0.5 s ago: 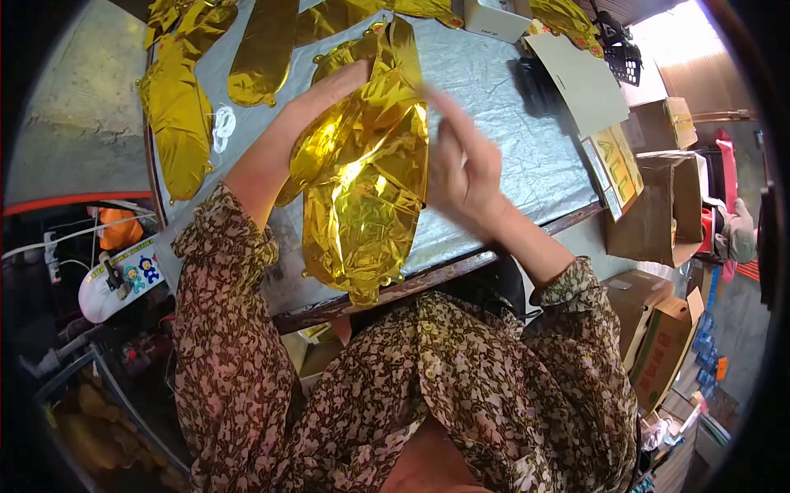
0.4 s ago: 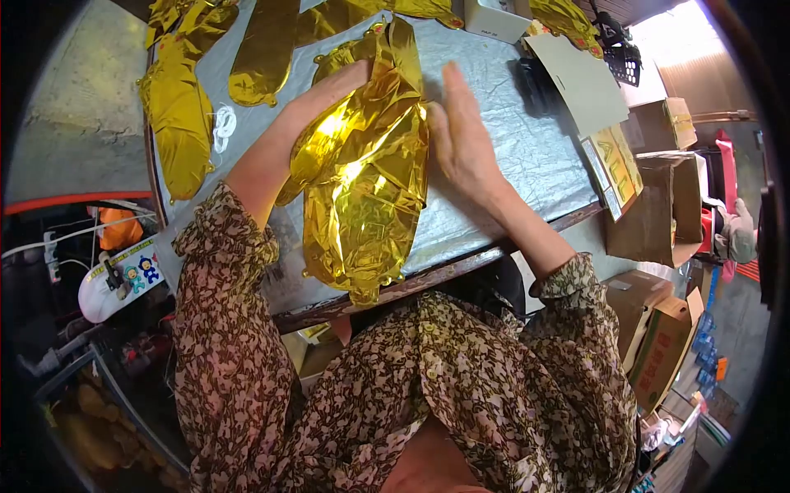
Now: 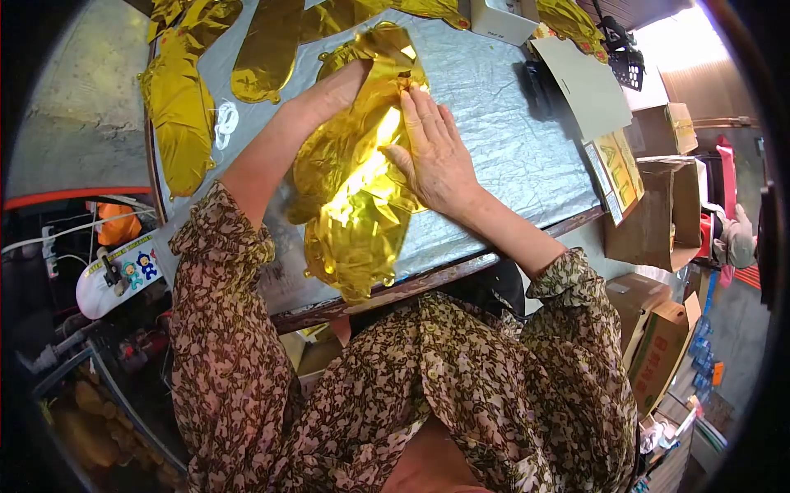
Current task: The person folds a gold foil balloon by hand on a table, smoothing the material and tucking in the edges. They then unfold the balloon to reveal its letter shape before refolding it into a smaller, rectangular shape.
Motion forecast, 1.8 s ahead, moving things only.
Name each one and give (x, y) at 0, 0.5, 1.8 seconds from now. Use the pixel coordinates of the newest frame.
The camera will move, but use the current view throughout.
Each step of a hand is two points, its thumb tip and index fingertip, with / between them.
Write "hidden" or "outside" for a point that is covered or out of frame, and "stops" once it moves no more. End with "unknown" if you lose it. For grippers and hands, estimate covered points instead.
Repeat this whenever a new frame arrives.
left hand: (399, 76)/(404, 82) (396, 64)/(403, 77) (342, 98)/(329, 69)
right hand: (388, 149)/(409, 93) (420, 107)/(435, 67) (398, 118)/(400, 79)

